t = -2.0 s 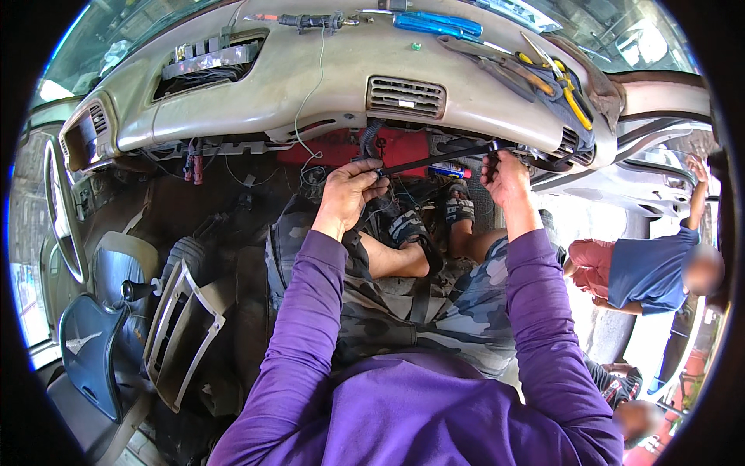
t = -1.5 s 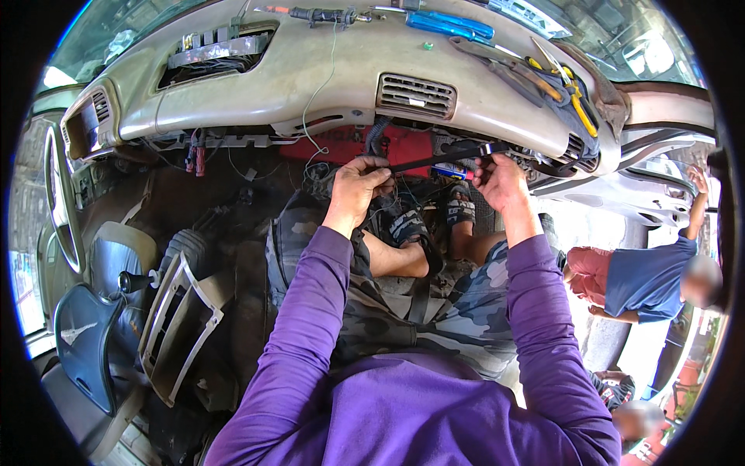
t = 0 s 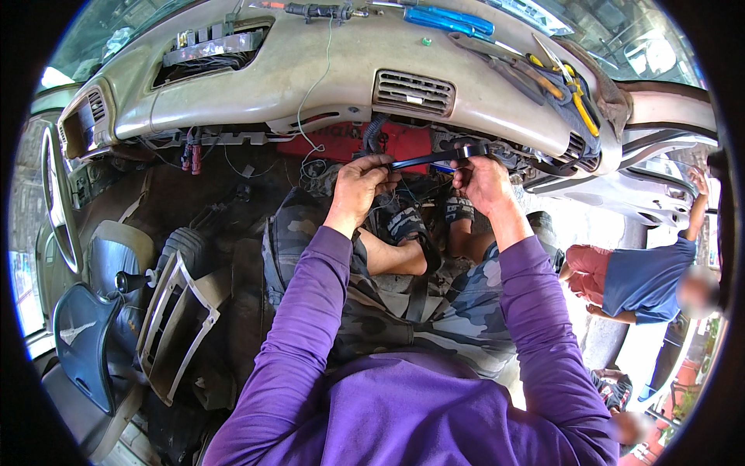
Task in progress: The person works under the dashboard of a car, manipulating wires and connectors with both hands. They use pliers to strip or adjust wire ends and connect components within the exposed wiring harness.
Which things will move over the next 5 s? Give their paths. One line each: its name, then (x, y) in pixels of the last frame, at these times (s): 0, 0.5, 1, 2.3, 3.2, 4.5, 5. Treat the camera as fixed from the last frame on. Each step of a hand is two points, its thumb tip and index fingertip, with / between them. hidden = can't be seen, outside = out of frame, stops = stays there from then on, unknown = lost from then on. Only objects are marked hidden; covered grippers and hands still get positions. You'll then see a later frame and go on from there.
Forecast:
black electrical tape roll: (469, 151) (459, 153) (453, 158) (434, 166) (412, 171) (506, 153) (493, 149)
left hand: (388, 168)/(389, 160) (386, 166)/(386, 159) (390, 168)/(391, 160) (397, 171)/(399, 164) (395, 172)/(392, 169) (359, 170)/(362, 160) (362, 167)/(365, 159)
right hand: (466, 152)/(458, 148) (453, 152)/(446, 144) (446, 157)/(441, 148) (427, 167)/(419, 158) (420, 176)/(415, 158) (512, 152)/(500, 147) (501, 150)/(484, 143)

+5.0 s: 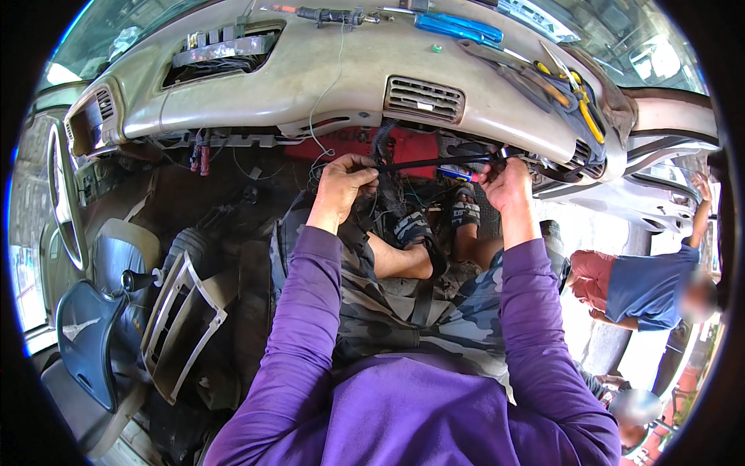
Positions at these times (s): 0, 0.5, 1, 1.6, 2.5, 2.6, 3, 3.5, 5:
black electrical tape roll: (501, 155) (497, 154) (493, 153) (483, 156) (467, 158) (467, 158) (461, 158) (456, 159) (426, 175)
left hand: (372, 171)/(374, 163) (377, 170)/(377, 163) (379, 168)/(379, 160) (382, 169)/(383, 160) (388, 171)/(390, 161) (389, 168)/(389, 159) (391, 168)/(391, 162) (397, 169)/(396, 163) (401, 179)/(404, 172)
right hand: (508, 156)/(492, 149) (506, 148)/(491, 148) (498, 142)/(481, 149) (480, 145)/(464, 151) (469, 144)/(448, 152) (470, 144)/(449, 151) (463, 147)/(443, 152) (462, 146)/(439, 153) (429, 164)/(415, 175)

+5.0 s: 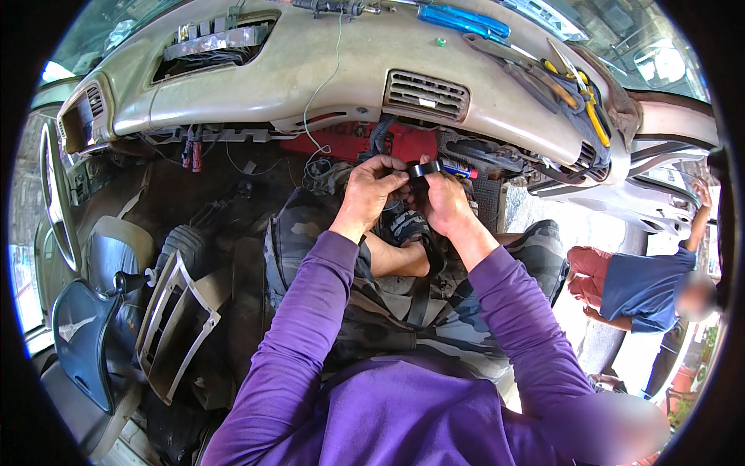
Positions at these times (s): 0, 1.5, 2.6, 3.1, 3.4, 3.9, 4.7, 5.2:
black electrical tape roll: (425, 169) (553, 166) (529, 155) (516, 153) (509, 154) (501, 154) (493, 153) (483, 153)
left hand: (400, 173)/(403, 166) (346, 153)/(345, 149) (371, 159)/(374, 151) (373, 158)/(375, 150) (373, 158)/(376, 151) (371, 156)/(373, 150) (380, 158)/(381, 149) (388, 163)/(391, 155)
right hand: (428, 158)/(414, 169) (553, 166)/(545, 164) (530, 155)/(521, 154) (519, 149)/(507, 146) (510, 145)/(495, 150) (504, 143)/(486, 147) (497, 139)/(479, 143) (488, 138)/(469, 143)

